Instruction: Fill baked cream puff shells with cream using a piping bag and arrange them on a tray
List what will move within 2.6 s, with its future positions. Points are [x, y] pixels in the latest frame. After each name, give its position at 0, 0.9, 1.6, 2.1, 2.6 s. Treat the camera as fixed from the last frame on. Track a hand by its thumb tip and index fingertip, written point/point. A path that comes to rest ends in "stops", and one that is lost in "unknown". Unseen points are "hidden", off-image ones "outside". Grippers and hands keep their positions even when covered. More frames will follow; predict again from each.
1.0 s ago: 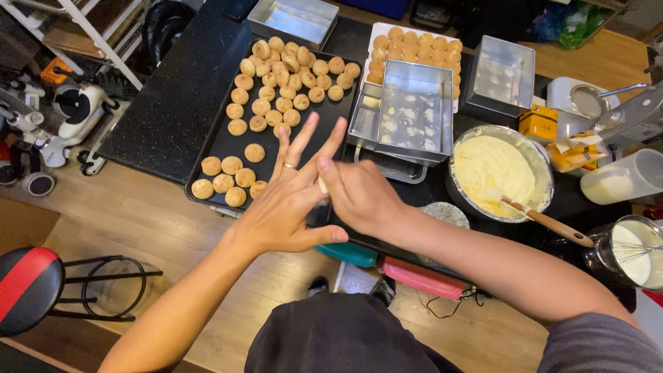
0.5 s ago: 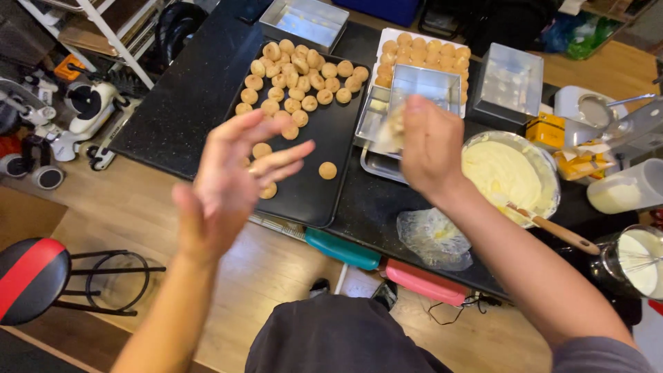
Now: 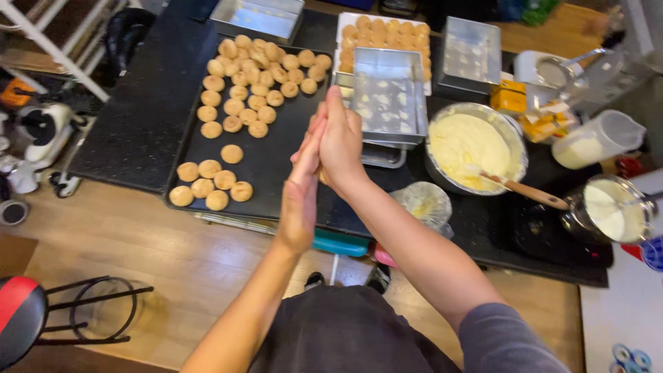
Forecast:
crumpled white tissue: hidden hidden [510, 237] outside [476, 359]
left hand: [289, 183]/[320, 122] [396, 211]/[391, 137] [387, 221]/[379, 207] [392, 232]/[390, 219] [403, 239]/[408, 217]
right hand: [341, 92]/[324, 126] [378, 208]/[376, 229] [495, 242]/[490, 235] outside [525, 317]/[522, 318]

